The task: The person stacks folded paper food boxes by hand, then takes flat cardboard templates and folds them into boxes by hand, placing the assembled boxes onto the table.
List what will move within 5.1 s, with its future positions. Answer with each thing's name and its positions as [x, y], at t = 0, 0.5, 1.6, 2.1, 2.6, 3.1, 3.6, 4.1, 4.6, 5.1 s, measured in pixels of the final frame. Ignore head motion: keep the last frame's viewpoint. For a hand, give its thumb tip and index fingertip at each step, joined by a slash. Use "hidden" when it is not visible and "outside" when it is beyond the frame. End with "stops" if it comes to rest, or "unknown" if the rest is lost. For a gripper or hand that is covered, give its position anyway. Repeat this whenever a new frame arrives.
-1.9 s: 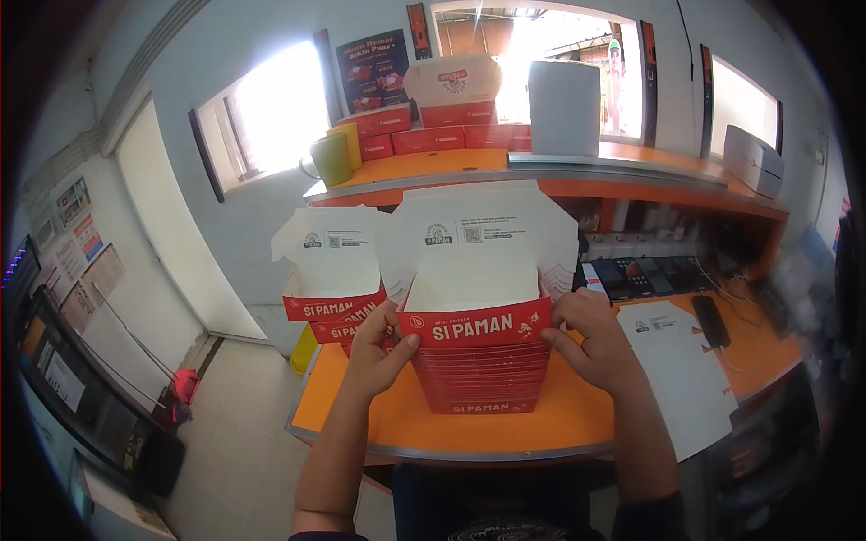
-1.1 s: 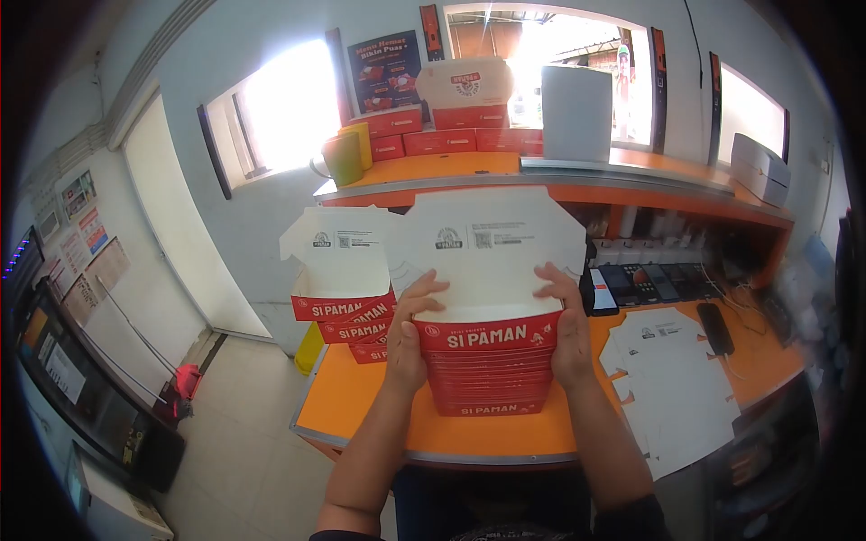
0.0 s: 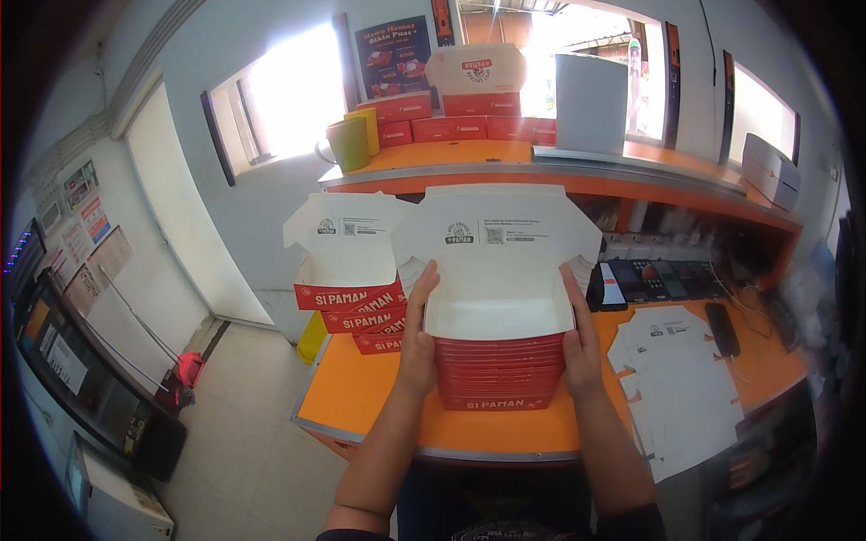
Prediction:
red and white paper food box: [348, 257] [348, 257] [304, 226] [474, 267] [504, 265] stops
left hand: [425, 332]/[436, 272] [420, 333]/[436, 272] [277, 284]/[270, 280] [380, 344]/[361, 325] [437, 325]/[421, 287] [437, 320]/[427, 306] [444, 338]/[429, 319] [436, 333]/[424, 322] [438, 334]/[416, 330] [440, 331]/[412, 335]
right hand: [570, 327]/[568, 274] [579, 330]/[564, 276] [584, 353]/[585, 323] [598, 394]/[629, 304] [601, 309]/[593, 263] [583, 318]/[580, 294] [575, 334]/[590, 320] [577, 329]/[596, 324] stops

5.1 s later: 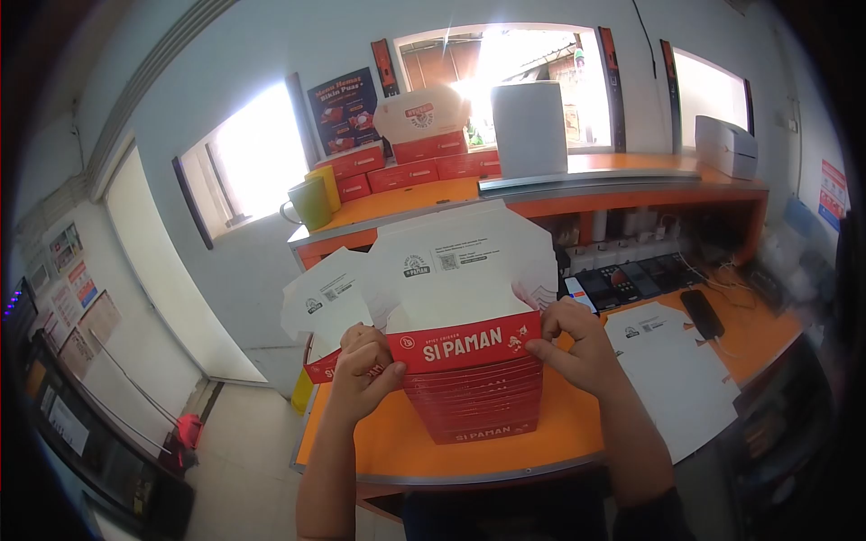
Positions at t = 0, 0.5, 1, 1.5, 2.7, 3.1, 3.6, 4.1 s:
red and white paper food box: [333, 318] [333, 318] [333, 318] [333, 318] [336, 318] [311, 297] [263, 272] [444, 296]
left hand: [405, 368]/[381, 375] [402, 358]/[396, 323] [397, 355]/[412, 364] [390, 362]/[409, 332] [326, 350]/[322, 346] [302, 339]/[306, 334] [279, 352]/[281, 344] [413, 381]/[405, 360]
right hand: [528, 347]/[552, 345] [548, 316]/[531, 305] [532, 327]/[531, 335] [543, 331]/[522, 304] [551, 376]/[546, 341] [555, 375]/[549, 343] [558, 376]/[569, 331] [504, 377]/[529, 304]

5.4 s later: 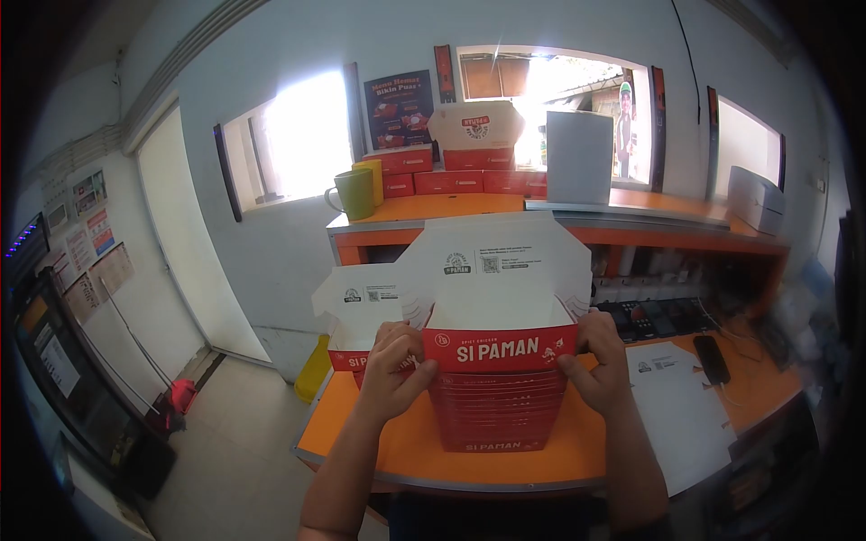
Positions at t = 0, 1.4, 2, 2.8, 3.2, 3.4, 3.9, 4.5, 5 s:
red and white paper food box: [363, 323] [363, 323] [363, 323] [363, 323] [363, 323] [369, 309] [289, 258] [521, 285] [527, 290]
left hand: [436, 362]/[419, 362] [424, 345]/[431, 365] [429, 352]/[439, 359] [422, 377]/[422, 317] [345, 363]/[335, 348] [329, 353]/[321, 349] [272, 346]/[267, 339] [426, 365]/[404, 322] [431, 345]/[424, 334]
right hand: [557, 358]/[577, 354] [565, 337]/[559, 350] [566, 346]/[548, 339] [575, 361]/[566, 309] [581, 386]/[581, 350] [578, 385]/[578, 355] [583, 381]/[599, 346] [563, 372]/[581, 315] [575, 349]/[577, 324]

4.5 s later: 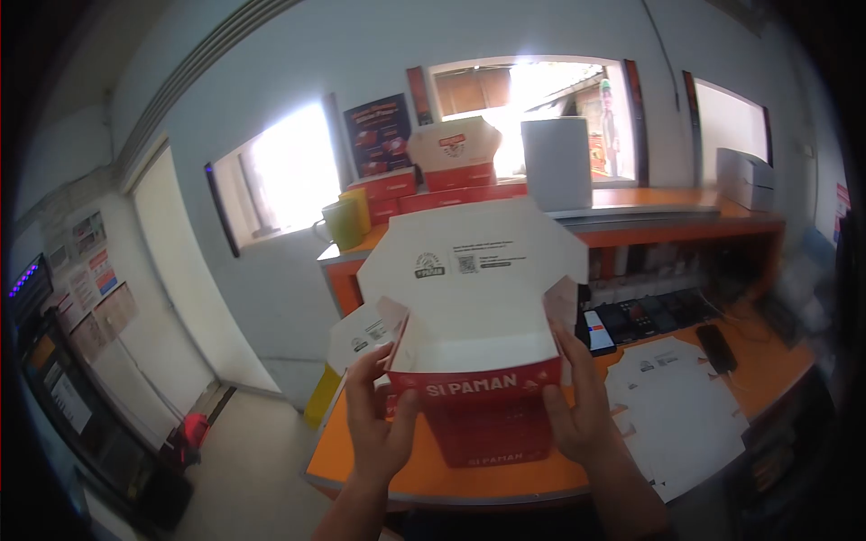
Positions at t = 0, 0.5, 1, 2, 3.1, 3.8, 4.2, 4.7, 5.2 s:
red and white paper food box: [365, 345] [365, 345] [365, 345] [365, 345] [365, 345] [365, 345] [368, 347] [287, 301] [436, 303]
left hand: [409, 389]/[386, 350] [416, 368]/[410, 358] [425, 380]/[414, 362] [428, 376]/[405, 380] [420, 364]/[421, 379] [398, 381]/[382, 357] [363, 376]/[362, 374] [279, 377]/[278, 368] [416, 365]/[393, 324]
right hand: [546, 385]/[560, 328] [558, 361]/[560, 335] [550, 365]/[562, 351] [549, 364]/[550, 329] [545, 344]/[537, 357] [572, 393]/[589, 342] [568, 396]/[576, 361] [582, 391]/[600, 348] [535, 377]/[556, 300]

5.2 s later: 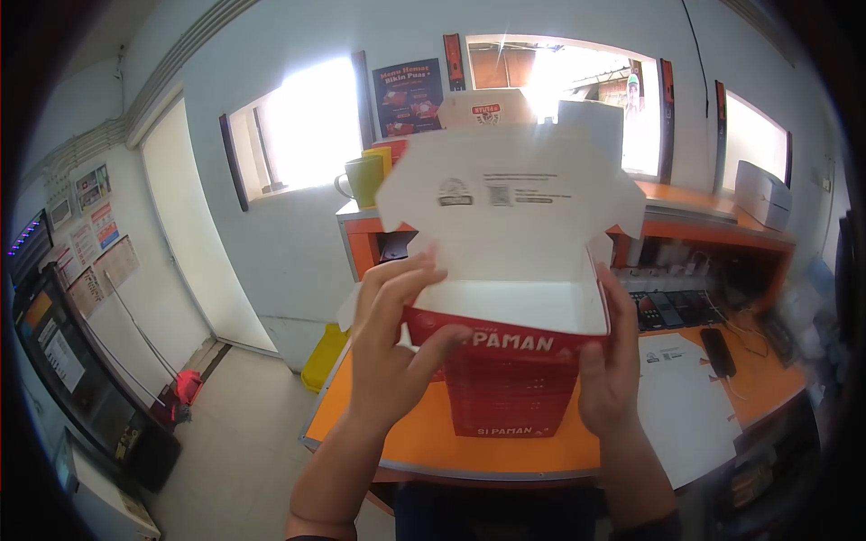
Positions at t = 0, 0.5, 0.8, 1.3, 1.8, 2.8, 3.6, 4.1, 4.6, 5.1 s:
red and white paper food box: [507, 254] [508, 261] [511, 262] [511, 261] [513, 265] [512, 269] [515, 281] stops
red and white paper food box: [390, 324] [390, 324] [390, 324] [390, 324] [390, 324] [390, 324] [390, 324] [390, 324] [390, 324] [350, 326]
left hand: [459, 324]/[442, 277] [440, 317]/[432, 289] [454, 319]/[438, 315] [458, 321]/[433, 326] [452, 322]/[437, 290] [426, 293]/[460, 267] [443, 314]/[459, 268] [439, 318]/[456, 270] [395, 362]/[395, 343] [337, 364]/[334, 361]
right hand: [584, 344]/[600, 272] [587, 311]/[591, 274] [579, 313]/[589, 298] [570, 321]/[597, 319] [605, 300]/[608, 290] [603, 277]/[567, 277] [600, 304]/[568, 287] [596, 325]/[574, 279] [607, 354]/[595, 319] [602, 362]/[593, 340]

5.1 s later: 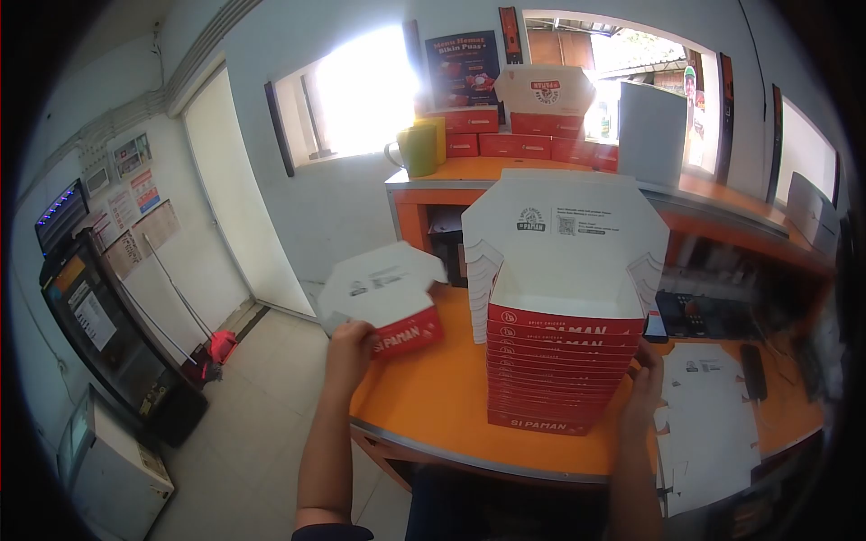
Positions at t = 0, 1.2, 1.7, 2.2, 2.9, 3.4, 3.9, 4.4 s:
red and white paper food box: [391, 304] [603, 250] [592, 243] [609, 241] [601, 238] [610, 240] [608, 241] [612, 248]
left hand: [374, 337]/[371, 334] [496, 271]/[488, 239] [506, 271]/[498, 258] [518, 302]/[497, 286] [514, 311]/[494, 296] [517, 305]/[484, 301] [514, 304]/[484, 306] [510, 301]/[496, 291]
right hand: [647, 367]/[641, 341] [660, 286]/[654, 258] [659, 277]/[651, 269] [643, 311]/[654, 296] [638, 316]/[653, 304] [637, 318]/[655, 314] [637, 318]/[660, 315] [645, 320]/[652, 299]

